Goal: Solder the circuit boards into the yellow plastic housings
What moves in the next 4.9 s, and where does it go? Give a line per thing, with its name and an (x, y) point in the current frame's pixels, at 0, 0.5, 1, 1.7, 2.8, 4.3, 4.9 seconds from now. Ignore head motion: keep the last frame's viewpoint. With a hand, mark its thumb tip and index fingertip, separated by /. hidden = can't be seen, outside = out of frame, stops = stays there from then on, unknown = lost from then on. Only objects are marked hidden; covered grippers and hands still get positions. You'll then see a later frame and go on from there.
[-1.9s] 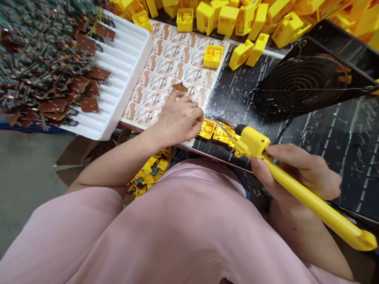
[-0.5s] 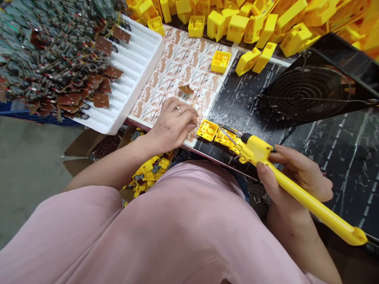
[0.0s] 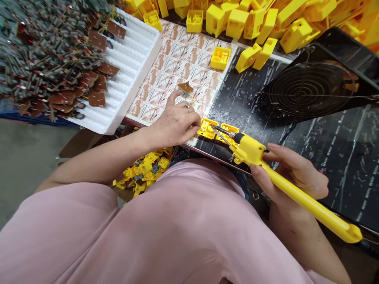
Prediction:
yellow soldering gun: (280, 181) (263, 180) (276, 179) (293, 178) (302, 184) (289, 186) (298, 184)
small wired circuit board: (185, 87) (185, 87) (185, 87) (185, 87) (185, 87) (185, 87) (199, 91)
left hand: (196, 124)/(196, 129) (199, 126)/(194, 132) (198, 126)/(193, 131) (192, 93)/(191, 98) (196, 124)/(195, 129) (197, 124)/(193, 128) (201, 96)/(205, 99)
right hand: (247, 161)/(262, 147) (234, 163)/(244, 170) unknown

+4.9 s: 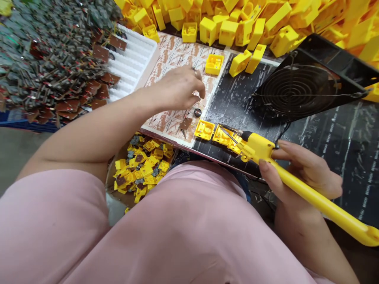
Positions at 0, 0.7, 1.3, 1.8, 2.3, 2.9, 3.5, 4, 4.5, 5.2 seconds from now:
yellow soldering gun: (290, 180) (305, 182) (306, 188) (283, 184) (301, 196) (288, 194) (305, 193) (307, 187) (308, 188) (276, 186)
yellow plastic housing: (204, 129) (204, 129) (204, 129) (204, 129) (204, 129) (204, 129) (204, 129) (209, 132) (202, 140) (202, 140)
small wired circuit board: (186, 124) (190, 107) hidden hidden hidden hidden hidden hidden hidden hidden
left hand: (197, 99)/(201, 102) (216, 106)/(207, 108) (212, 125)/(211, 128) (212, 122)/(211, 125) (212, 126)/(210, 130) (212, 128)/(209, 131) (211, 127)/(207, 131) (210, 125)/(211, 129) (216, 121)/(214, 125) (213, 125)/(210, 126)
right hand: (255, 159)/(280, 141) (273, 159)/(296, 147) (266, 163)/(306, 145) (252, 161)/(268, 170) (263, 170)/(272, 176) (254, 175)/(262, 182) (263, 168)/(271, 162) (270, 162)/(292, 151) (274, 163)/(298, 154) (252, 164)/(265, 171)

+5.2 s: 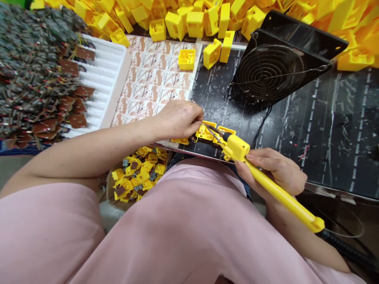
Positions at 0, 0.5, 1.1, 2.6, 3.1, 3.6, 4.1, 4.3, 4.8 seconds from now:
yellow soldering gun: (259, 174) (273, 177) (275, 183) hidden hidden hidden (241, 131) stops
yellow plastic housing: (227, 47) (227, 47) (227, 47) hidden hidden hidden hidden (212, 46) (197, 130)
yellow plastic housing: (212, 53) (212, 53) (212, 53) hidden hidden hidden hidden (200, 69) (189, 97)
left hand: (196, 121)/(195, 122) (196, 121)/(195, 122) (196, 122)/(196, 122) (117, 190)/(121, 178) (147, 197)/(149, 188) (142, 177)/(148, 174) (231, 52)/(236, 24) (222, 58)/(223, 47) (195, 134)/(199, 118)
right hand: (235, 155)/(246, 161) (249, 155)/(257, 163) (243, 160)/(253, 166) unknown

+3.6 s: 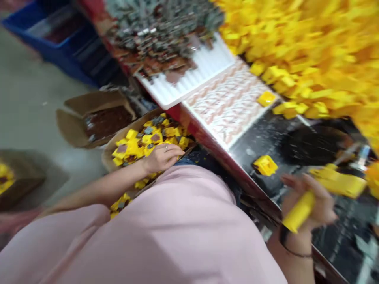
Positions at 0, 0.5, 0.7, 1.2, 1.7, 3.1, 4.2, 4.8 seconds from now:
yellow soldering gun: hidden (287, 168) (291, 168) (291, 167) (288, 165) (287, 158) (254, 128) (261, 128)
yellow plastic housing: (266, 166) (269, 164) (273, 162) (274, 164) (269, 163) (274, 164) stops
yellow plastic housing: hidden hidden (291, 104) (250, 147) (256, 148) (261, 149) hidden hidden
yellow plastic housing: hidden hidden (273, 110) (259, 121) (242, 135) (245, 134) stops
bunch of wired circuit boards: hidden hidden hidden hidden hidden (193, 41) (218, 19) (238, 91)
left hand: (177, 151)/(184, 152) (295, 116)/(307, 103) (289, 115)/(290, 109) (245, 148)/(248, 139) (263, 132)/(255, 126) (190, 57)/(193, 48) (226, 0)/(226, 7) (228, 79)/(235, 79)

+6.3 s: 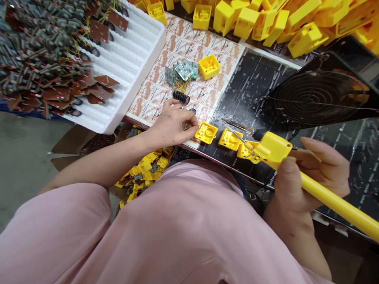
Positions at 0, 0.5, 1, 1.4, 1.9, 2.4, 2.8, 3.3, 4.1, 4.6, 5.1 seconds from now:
yellow soldering gun: (302, 180) (275, 189) (258, 195) (260, 199) (267, 188) (266, 185) (259, 183) (289, 168) (233, 139) (231, 103) (313, 170)
yellow plastic housing: (231, 139) (231, 139) (231, 139) (231, 139) (231, 139) (231, 139) (231, 139) (231, 139) (217, 150) (213, 121) (212, 125)
yellow plastic housing: (206, 133) (206, 133) (207, 132) (207, 133) (207, 133) (207, 133) (207, 133) (208, 133) (201, 143) stops
left hand: (195, 125)/(193, 130) (194, 132)/(191, 135) (196, 131)/(194, 134) (195, 131)/(194, 134) (196, 130)/(193, 134) (198, 125)/(197, 127) (198, 125)/(196, 127) (197, 126)/(195, 129) (188, 79)/(184, 82) (189, 107)/(192, 110) (197, 119)/(198, 124)
right hand: (275, 158)/(312, 140) (249, 168)/(258, 170) (227, 173)/(238, 183) (230, 175)/(238, 183) (243, 168)/(252, 158) (240, 164)/(249, 159) (233, 164)/(243, 170) (252, 155)/(255, 139) (211, 155)/(223, 138) (208, 126)/(210, 106) (294, 162)/(327, 127)

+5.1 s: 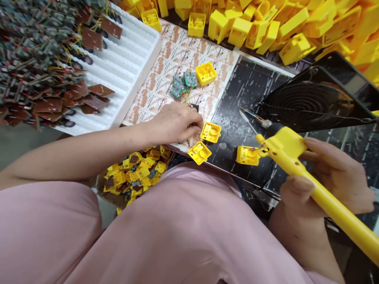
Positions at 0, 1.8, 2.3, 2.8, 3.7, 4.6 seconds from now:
yellow soldering gun: (308, 180) hidden hidden (281, 185) (286, 193) (272, 180)
left hand: (195, 126)/(197, 130) (203, 128)/(198, 130) (201, 125)/(199, 129) (199, 126)/(197, 130) (201, 129)/(196, 134) (205, 121)/(201, 127)

